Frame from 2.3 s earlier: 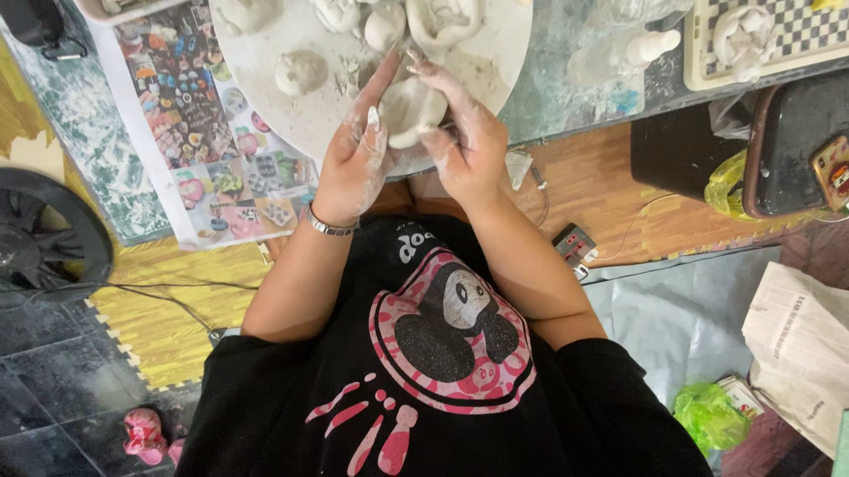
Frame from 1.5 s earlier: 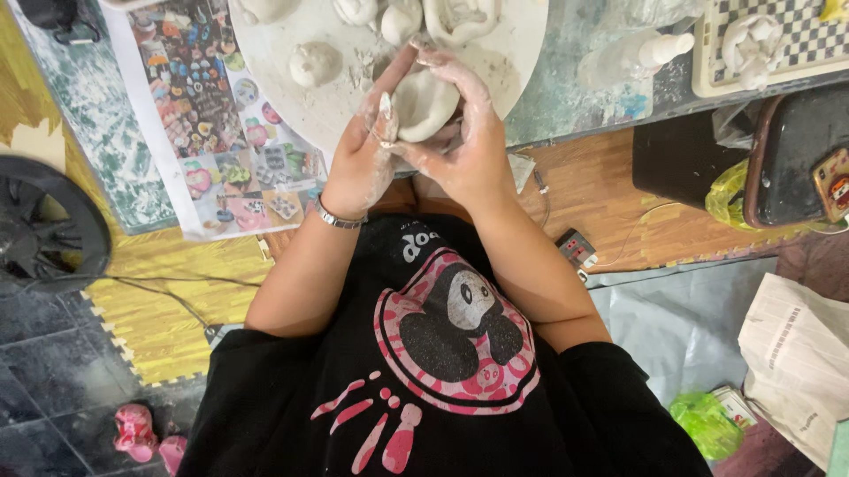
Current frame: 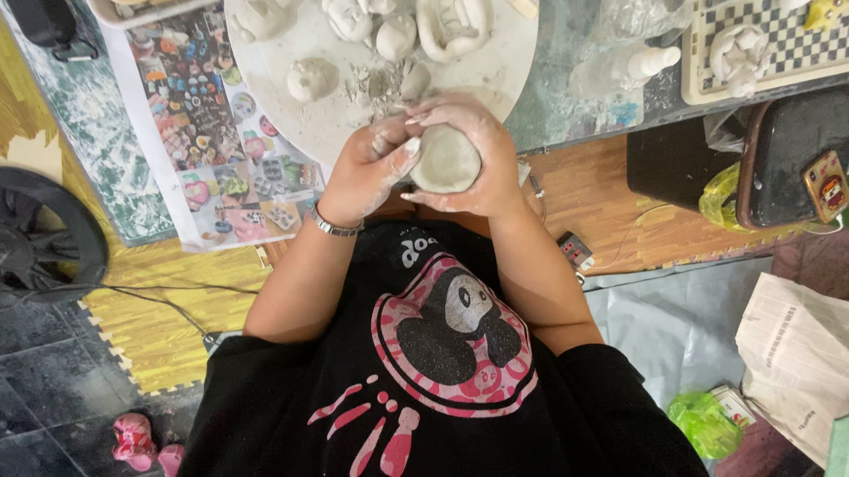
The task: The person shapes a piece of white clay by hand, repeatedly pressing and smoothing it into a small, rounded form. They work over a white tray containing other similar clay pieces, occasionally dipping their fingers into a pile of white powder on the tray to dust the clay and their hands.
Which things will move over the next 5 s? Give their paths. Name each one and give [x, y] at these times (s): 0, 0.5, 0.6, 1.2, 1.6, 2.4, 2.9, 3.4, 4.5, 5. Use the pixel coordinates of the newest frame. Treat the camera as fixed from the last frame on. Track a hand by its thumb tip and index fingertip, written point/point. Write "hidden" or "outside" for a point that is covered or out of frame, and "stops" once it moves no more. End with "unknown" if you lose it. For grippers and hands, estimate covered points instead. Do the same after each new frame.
small white clay bowl: [444, 159] [439, 141] [435, 147] [428, 150] [427, 146] [413, 155] [417, 145] [412, 147] [413, 143] [405, 148]
left hand: [413, 150]/[427, 141] [417, 134]/[428, 116] [428, 157]/[420, 117] [427, 133]/[415, 116] [415, 141]/[413, 110] [400, 114]/[405, 127] [415, 125]/[410, 106] [393, 122]/[402, 116] [408, 135]/[400, 112] [400, 129]/[397, 115]
right hand: [408, 196]/[426, 122] [404, 182]/[429, 100] [402, 177]/[425, 97] [406, 175]/[410, 101] [401, 171]/[417, 105] [395, 176]/[402, 113] [394, 166]/[411, 103] [391, 172]/[403, 102] [398, 161]/[411, 98] [384, 163]/[400, 103]

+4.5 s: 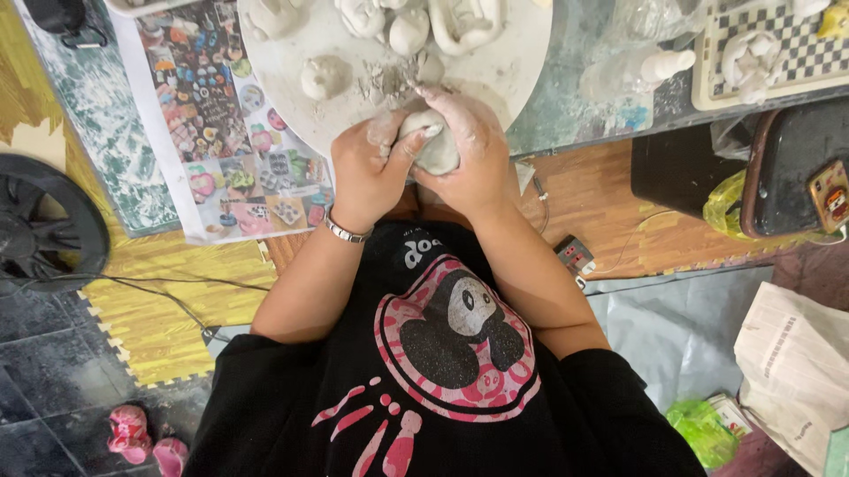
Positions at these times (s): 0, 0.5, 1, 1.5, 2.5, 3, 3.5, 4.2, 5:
small white clay bowl: [430, 142] [421, 146] [424, 146] [432, 152] [415, 158] [408, 149] [407, 148] [405, 159] [402, 158]
left hand: [425, 133]/[418, 110] [417, 127]/[414, 113] [424, 135]/[420, 104] [413, 137]/[414, 124] [407, 125]/[407, 114] [404, 128]/[401, 119] [415, 142]/[406, 118] [418, 167]/[414, 137] [418, 157]/[410, 134]
right hand: [413, 160]/[430, 96] [398, 161]/[419, 101] [403, 157]/[432, 98] [407, 183]/[437, 98] [401, 192]/[408, 106] [398, 183]/[408, 109] [395, 185]/[405, 110] [402, 187]/[393, 130] [399, 189]/[391, 125]

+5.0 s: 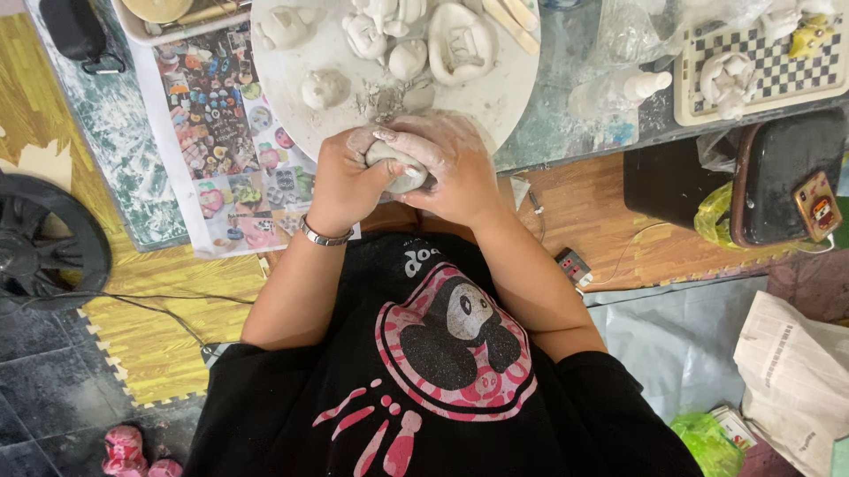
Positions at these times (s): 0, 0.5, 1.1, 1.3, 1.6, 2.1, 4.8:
small white clay bowl: [397, 164] [399, 166] [407, 157] [409, 162] [411, 164] [413, 180] [405, 130]
left hand: [412, 163]/[405, 143] [417, 167]/[406, 145] [407, 158]/[406, 144] [407, 162]/[408, 145] [410, 164]/[408, 148] [390, 152]/[386, 168] [370, 107]/[441, 104]
right hand: [394, 194]/[386, 133] [393, 194]/[393, 137] [394, 183]/[406, 129] [391, 187]/[410, 128] [392, 192]/[403, 129] [402, 225]/[401, 144] unknown

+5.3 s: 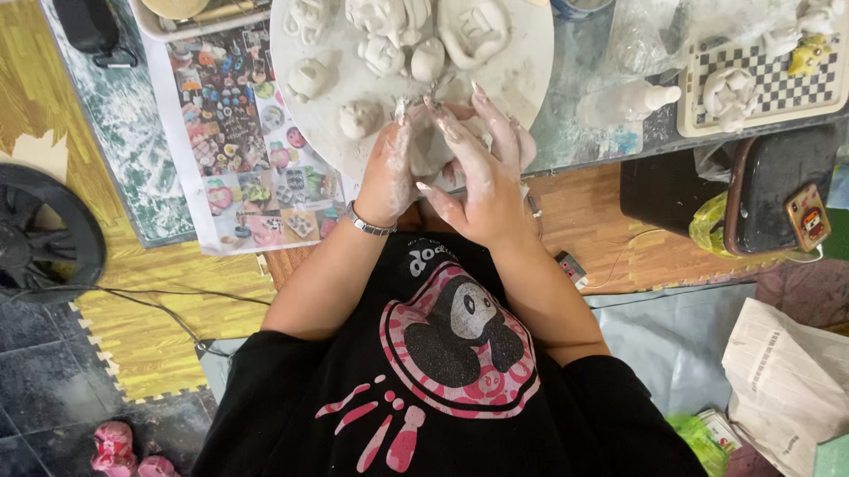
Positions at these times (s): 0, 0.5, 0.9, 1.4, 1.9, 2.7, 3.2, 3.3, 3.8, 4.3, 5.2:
small white clay bowl: [430, 143] [429, 146] [411, 133] [421, 142] [420, 137] [417, 130] [419, 131] [417, 131] [414, 131] [418, 134] [425, 136]
left hand: [399, 120]/[459, 115] [382, 115]/[455, 114] [334, 100]/[443, 112] [398, 110]/[451, 109] [387, 100]/[446, 103] [373, 105]/[431, 94] [375, 105]/[435, 99] [375, 104]/[435, 97] [374, 101]/[433, 94] [380, 105]/[440, 97] [385, 105]/[446, 108]
right hand: [424, 184]/[444, 119] [400, 209]/[414, 157] [398, 235]/[405, 189] [395, 224]/[415, 171] [388, 233]/[413, 175] [377, 250]/[444, 184] [393, 213]/[464, 142] [384, 227]/[435, 148] [381, 231]/[423, 156] [389, 212]/[421, 149] [409, 192]/[476, 124]

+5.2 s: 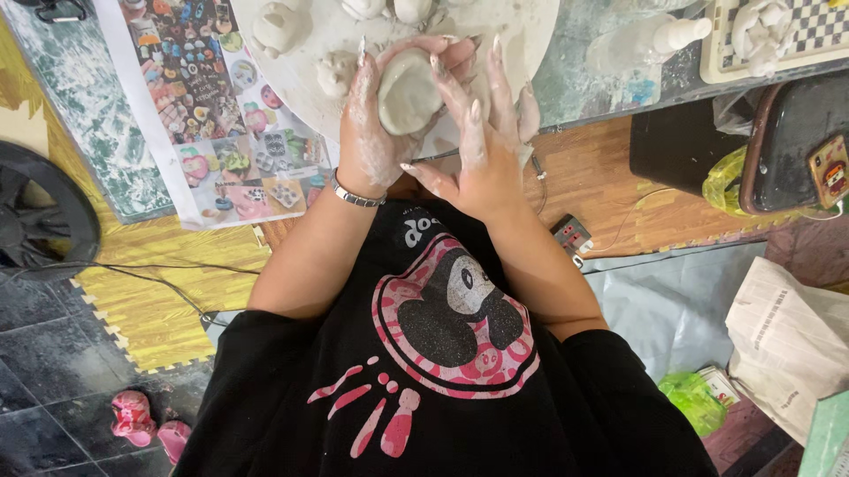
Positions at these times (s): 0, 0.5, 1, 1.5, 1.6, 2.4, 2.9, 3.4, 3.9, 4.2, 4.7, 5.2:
small white clay bowl: [410, 90] [420, 88] [412, 91] [423, 96] [430, 90] [433, 91] [433, 78] [425, 63] [433, 74] [424, 64] [427, 69] [434, 77]
left hand: [361, 52]/[436, 54] [386, 57]/[448, 46] [356, 49]/[436, 30] [363, 63]/[436, 45] [377, 70]/[432, 44] [385, 79]/[432, 66] [372, 70]/[428, 27] [378, 71]/[404, 8] [383, 66]/[424, 18] [371, 53]/[420, 27] [367, 54]/[424, 26] [439, 88]/[411, 36]
right hand: [394, 156]/[469, 73] [401, 156]/[471, 56] [416, 160]/[474, 64] [392, 150]/[457, 2] [394, 144]/outside [399, 133]/[433, 41] [401, 140]/[454, 16] [421, 125]/[455, 11] [388, 126]/outside [394, 109]/outside [405, 149]/outside [419, 142]/[447, 24]

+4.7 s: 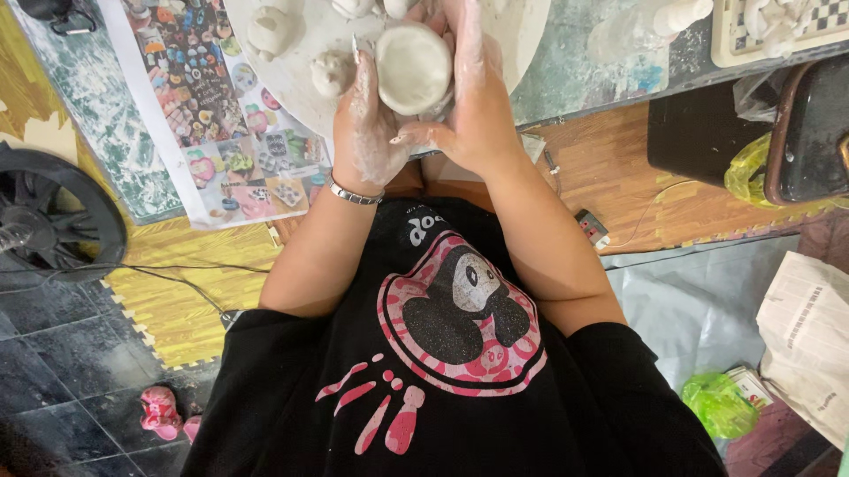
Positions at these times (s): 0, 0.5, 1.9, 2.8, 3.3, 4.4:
small white clay bowl: [414, 69] [422, 76] [443, 82] [435, 78] [439, 84] [432, 124]
left hand: [355, 57]/[412, 26] [428, 87]/[400, 36] [409, 97]/[425, 37] [399, 94]/[417, 42] [401, 103]/[421, 55] [388, 92]/[427, 78]
right hand: [394, 149]/outside [408, 142]/[431, 23] [400, 130]/[452, 7] [435, 128]/[451, 20] [411, 134]/outside [416, 177]/[428, 74]

